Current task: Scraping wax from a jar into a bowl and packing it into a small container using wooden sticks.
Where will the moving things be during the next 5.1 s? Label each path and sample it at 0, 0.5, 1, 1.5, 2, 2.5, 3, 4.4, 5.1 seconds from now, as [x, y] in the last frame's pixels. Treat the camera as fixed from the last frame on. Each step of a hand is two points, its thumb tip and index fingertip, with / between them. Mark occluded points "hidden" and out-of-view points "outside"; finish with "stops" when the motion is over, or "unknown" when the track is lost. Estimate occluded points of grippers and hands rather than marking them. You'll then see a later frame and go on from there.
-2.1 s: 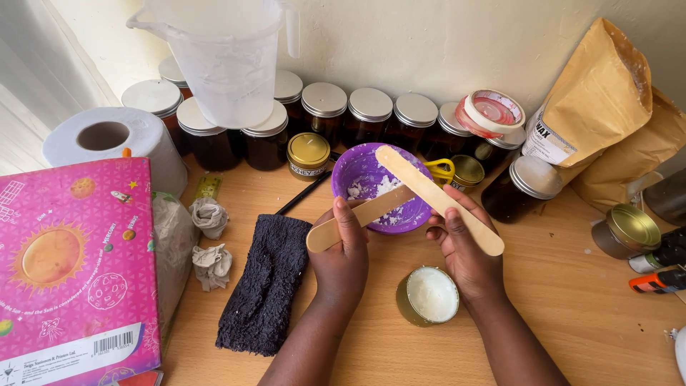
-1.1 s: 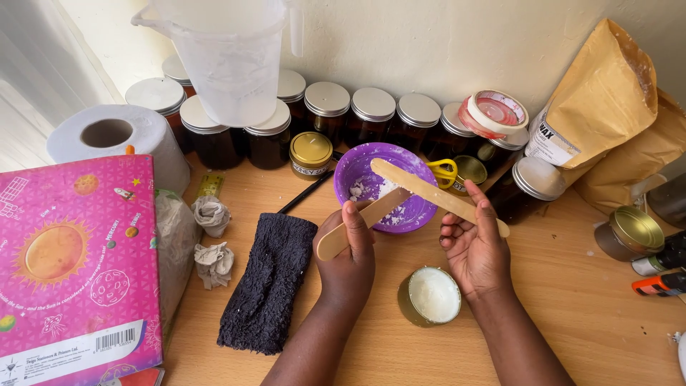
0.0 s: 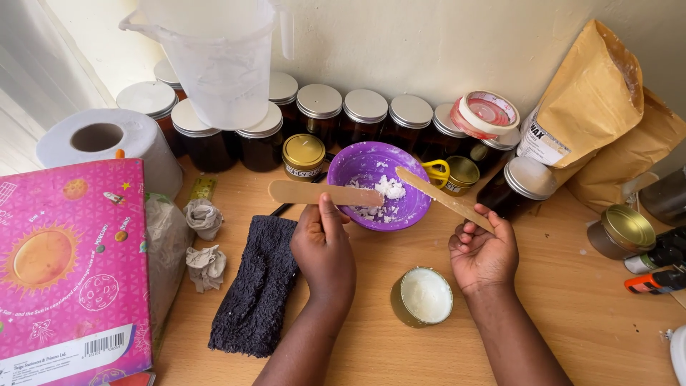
darker wooden craft stick: [326, 194] [331, 193] [365, 221] [342, 192] [327, 186] stops
pale wooden craft stick: [447, 200] [454, 208] [471, 229] [484, 263] [487, 262] [530, 239] [452, 270] [484, 263] [483, 260]
left hand: [322, 199]/[344, 221] [345, 199]/[355, 237] [419, 242]/[399, 268] [373, 211]/[358, 207] [429, 284]/[387, 279] [422, 337]/[430, 265] [424, 332]/[429, 275] stops
right hand: [492, 213]/[477, 208] [513, 210]/[486, 212] [539, 211]/[505, 213] [514, 210]/[497, 211] [526, 208]/[510, 209] [630, 198]/[592, 196] [509, 254]/[517, 249] [566, 232]/[557, 235] [557, 213]/[544, 224]

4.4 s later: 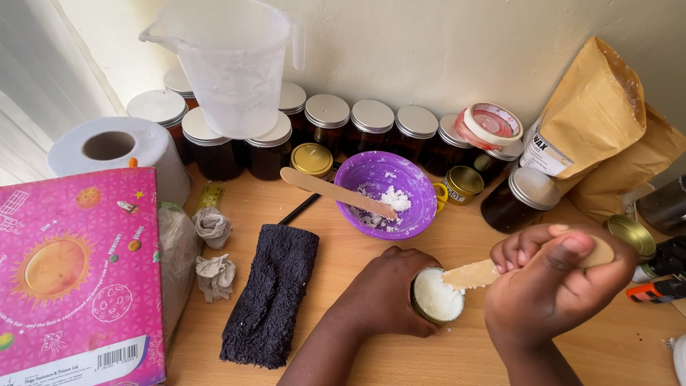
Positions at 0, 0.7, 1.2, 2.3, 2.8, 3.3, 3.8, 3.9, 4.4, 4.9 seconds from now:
pale wooden craft stick: [502, 268] [497, 266] [496, 267] [494, 271] [504, 262] [514, 262] [489, 271] [490, 270] stops
left hand: [434, 334]/[440, 278] [437, 336]/[443, 279] [436, 337]/[443, 283] [435, 336]/[434, 271] [440, 340]/[435, 258] [438, 337]/[437, 264] [447, 341]/[439, 260] [444, 339]/[439, 261] [435, 327]/[439, 270] [436, 328]/[438, 267]
right hand: [585, 238]/[573, 242] [570, 220]/[556, 230] [575, 220]/[556, 230] [576, 239]/[558, 244] [580, 228]/[557, 230] [593, 228]/[571, 231] [542, 233]/[534, 230] [546, 231]/[536, 229] [544, 231]/[536, 227] [545, 227]/[541, 223]

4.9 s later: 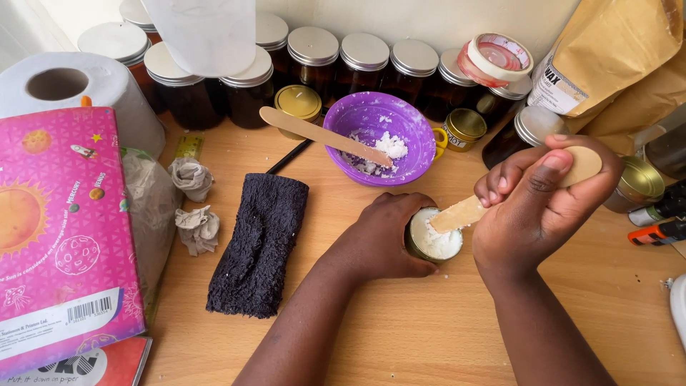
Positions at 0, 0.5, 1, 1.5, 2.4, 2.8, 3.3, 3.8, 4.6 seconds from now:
pale wooden craft stick: [498, 202] [519, 199] [518, 199] [521, 199] [512, 205] [506, 205] [502, 207] [491, 209] [517, 208]
right hand: [563, 151]/[557, 150] [594, 143]/[590, 143] [585, 141]/[581, 142] [594, 140]/[590, 141] [589, 151]/[575, 157] [589, 150]/[573, 158] [581, 152]/[570, 156] [555, 163]/[549, 162] [598, 155]/[594, 153]

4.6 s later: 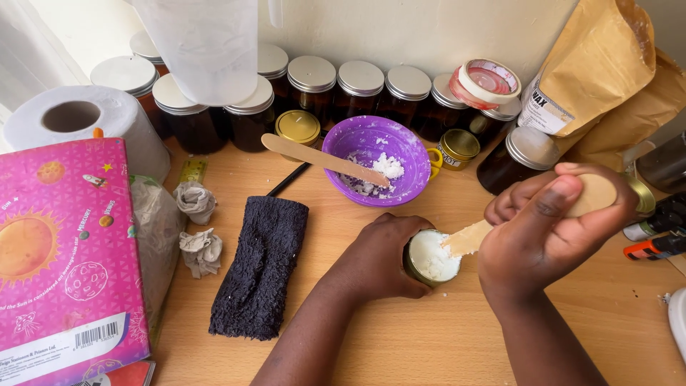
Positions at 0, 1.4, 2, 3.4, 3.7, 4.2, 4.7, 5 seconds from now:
pale wooden craft stick: [504, 229] [495, 227] [494, 225] [518, 231] [504, 234] [465, 244] [488, 235] [491, 231]
right hand: [574, 180]/[572, 178] [565, 170]/[552, 174] [567, 173]/[555, 178] [610, 184]/[596, 185] [593, 186]/[585, 189] [510, 222]/[518, 218] [555, 193]/[547, 202] [569, 184]/[556, 194]

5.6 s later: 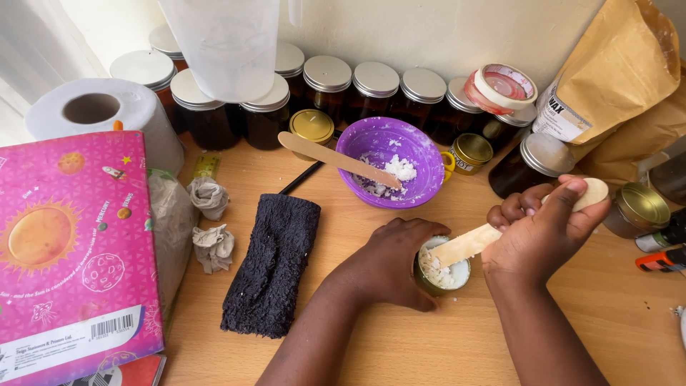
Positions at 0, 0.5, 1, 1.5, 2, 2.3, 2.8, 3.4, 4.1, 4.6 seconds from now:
pale wooden craft stick: [507, 228] [519, 236] [475, 246] [504, 239] [507, 239] [510, 237] [512, 236] [518, 230] [538, 210] [569, 195]
small open gold jar of white wax: [443, 266] [442, 263] [439, 263] [443, 264] [443, 263] [443, 263] [445, 265] [445, 264] [450, 251] [435, 161]
left hand: [432, 311]/[448, 235] [440, 304]/[442, 239] [439, 304]/[441, 243] [446, 306]/[443, 246] [447, 306]/[444, 246] [445, 308]/[445, 233] [449, 307]/[442, 256] [441, 304]/[445, 253] [457, 287]/[440, 216] [410, 168]/[445, 121]
right hand: [577, 184]/[565, 190] [611, 192]/[600, 195] [522, 214]/[531, 209] [576, 188]/[567, 195] [587, 190]/[572, 195] [591, 192]/[575, 197] [593, 191]/[578, 195] [601, 185]/[579, 193] [510, 182]/[486, 209] [545, 167]/[533, 174]

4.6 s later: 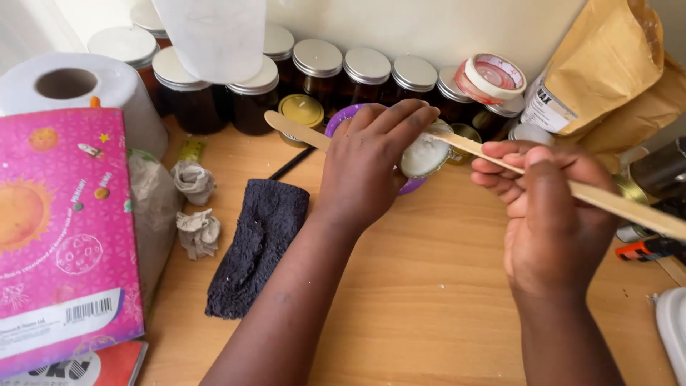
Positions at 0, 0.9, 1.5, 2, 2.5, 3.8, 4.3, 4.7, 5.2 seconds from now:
darker wooden craft stick: [319, 140] [319, 140] [319, 140] [319, 140] [319, 140] [330, 143] [359, 154] [352, 148] [323, 141]
pale wooden craft stick: [557, 183] [497, 179] [503, 176] [493, 179] [463, 199] [443, 188] [440, 187] [453, 188] [469, 193]
small open gold jar of white wax: [424, 150] [403, 152] [405, 121] [383, 103] [425, 207] [402, 257] stops
left hand: [399, 157]/[435, 108] [375, 155]/[422, 119] [388, 149]/[426, 117] [363, 141]/[399, 95] [425, 224]/[408, 212] [322, 117]/[316, 123] [368, 145]/[368, 144] [355, 138]/[356, 152] [371, 131]/[310, 146]
right hand: [534, 155]/[522, 162] [470, 161]/[466, 163] [468, 156]/[459, 162] [474, 157]/[466, 168] [451, 187]/[458, 183] [436, 182]/[434, 176] [448, 177]/[428, 173] [462, 183]/[443, 179] [480, 182]/[458, 182]

